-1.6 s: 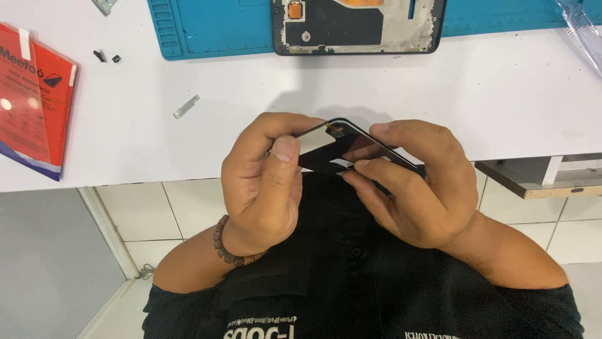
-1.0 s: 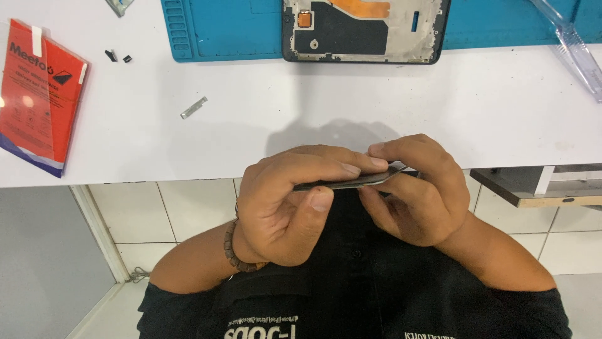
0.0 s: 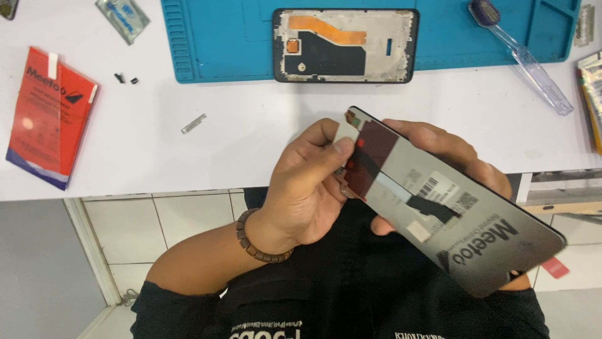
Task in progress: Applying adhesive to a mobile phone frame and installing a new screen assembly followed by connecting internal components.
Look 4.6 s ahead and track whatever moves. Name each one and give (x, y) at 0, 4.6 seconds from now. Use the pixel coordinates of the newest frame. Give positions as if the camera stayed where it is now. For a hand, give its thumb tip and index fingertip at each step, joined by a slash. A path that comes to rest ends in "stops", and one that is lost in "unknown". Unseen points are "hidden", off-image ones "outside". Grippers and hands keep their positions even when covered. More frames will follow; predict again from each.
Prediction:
phone frame with motherboard: (345, 45) (309, 2)
left hand: (344, 144)/(343, 146) (314, 34)/outside

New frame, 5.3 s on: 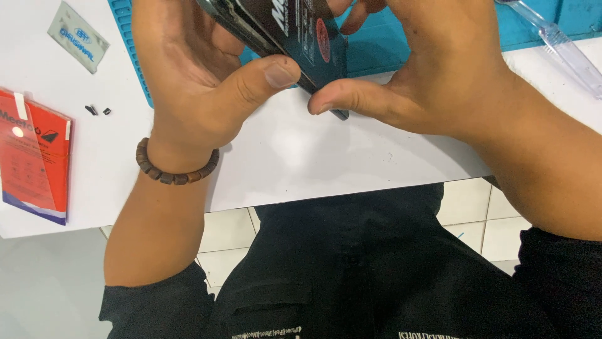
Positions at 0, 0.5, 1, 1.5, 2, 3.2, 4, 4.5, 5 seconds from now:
Meetoo replacement screen: (306, 38) (292, 27) (280, 19) (250, 14) (261, 11) outside (312, 7) outside outside
phone frame with motherboard: (252, 33) (256, 31) (245, 25) (196, 12) outside outside outside outside outside
left hand: (286, 61)/outside (294, 78)/outside (288, 80)/outside (163, 80)/outside (174, 85)/outside outside (149, 1)/outside (211, 16)/outside (226, 26)/outside

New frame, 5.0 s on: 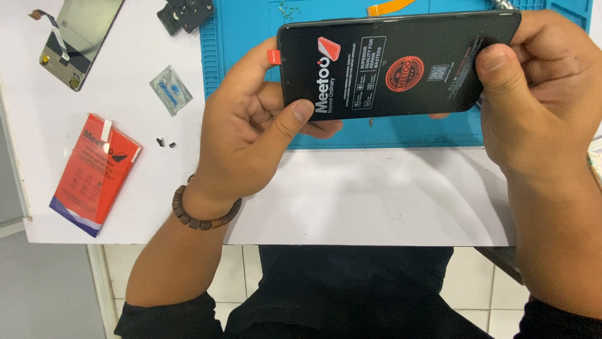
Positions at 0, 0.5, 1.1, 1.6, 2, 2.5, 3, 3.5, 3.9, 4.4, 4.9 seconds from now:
Meetoo replacement screen: (393, 68) (380, 57) (364, 77) hidden hidden hidden hidden hidden hidden hidden hidden
phone frame with motherboard: (393, 21) (379, 9) (362, 30) (338, 133) (324, 126) (352, 123) (351, 123) (352, 128) stops
left hand: (307, 103)/(294, 34) (300, 113)/(292, 50) (304, 116)/(304, 64) (314, 185)/(339, 53) (331, 215)/(325, 54) (359, 207)/(347, 61) (360, 207)/(334, 42) (360, 208)/(339, 49) (360, 206)/(343, 48) (358, 203)/(343, 50) (359, 203)/(345, 54)
right hand: (490, 48)/(480, 46) (472, 48)/(464, 43) (362, 115)/(427, 24) (416, 144)/(310, 167) (401, 127)/(409, 73) (367, 148)/(378, 118) (367, 145)/(376, 133) (368, 145)/(372, 134) (369, 144)/(371, 133) (363, 143)/(371, 134) (370, 141)/(370, 134)

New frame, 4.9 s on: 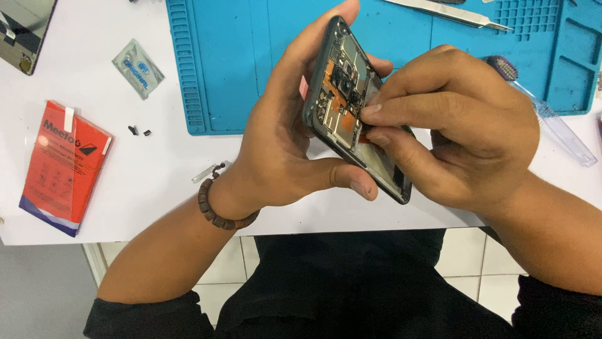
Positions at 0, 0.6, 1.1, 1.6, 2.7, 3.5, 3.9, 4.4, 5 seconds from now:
phone frame with motherboard: (354, 111) (347, 112) (349, 111) (326, 104) (314, 33) (317, 54) (326, 66) (330, 78) (340, 86)
left hand: (364, 198)/(341, 13) (361, 201)/(336, 20) (362, 198)/(336, 6) (323, 177)/outside (332, 83)/(306, 22) (328, 85)/(310, 38) (336, 97)/(326, 56) (335, 95)/(334, 68) (337, 103)/(343, 81)
right hand: (373, 123)/(373, 114) (370, 125)/(367, 116) (380, 141)/(366, 109) (403, 118)/(398, 29) (362, 106)/(371, 77) (338, 120)/(359, 89) (347, 110)/(368, 96) (346, 117)/(343, 81) (354, 115)/(358, 115)

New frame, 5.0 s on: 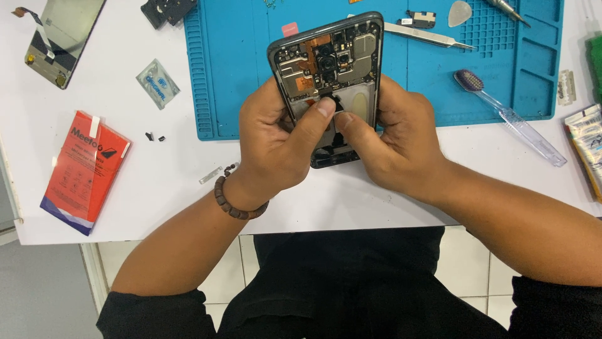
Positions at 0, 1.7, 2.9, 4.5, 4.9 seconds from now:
phone frame with motherboard: (329, 89) (197, 109) (130, 51) (212, 63) (322, 27)
black phone battery: hidden hidden hidden outside (419, 63)
left hand: (326, 102)/(331, 85) (201, 55)/(208, 91) (85, 14)/outside (193, 51)/(197, 33) (310, 18)/(318, 9)
right hand: (342, 114)/(345, 115) (387, 52)/(384, 56) (466, 146)/(475, 131) outside (371, 105)/(437, 4)

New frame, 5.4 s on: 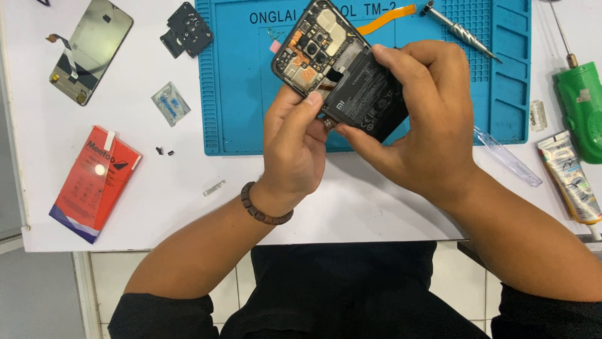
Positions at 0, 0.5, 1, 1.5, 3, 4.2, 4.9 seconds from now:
phone frame with motherboard: (334, 68) (339, 71) (339, 75) (340, 82) (344, 99) (341, 88) (337, 90)
black phone battery: (369, 96) (365, 95) (365, 98) (363, 100) (372, 123) (364, 114) (355, 112)
left hand: (317, 94)/(330, 64) (333, 109)/(336, 70) (333, 107)/(336, 73) (326, 104)/(332, 71) (357, 162)/(332, 32) (349, 121)/(305, 23) (349, 117)/(312, 31)
right hand: (337, 122)/(381, 48) (335, 123)/(377, 48) (334, 131)/(375, 68) (387, 92)/(391, 70) (348, 175)/(362, 91) (354, 151)/(352, 79) (350, 148)/(347, 81)

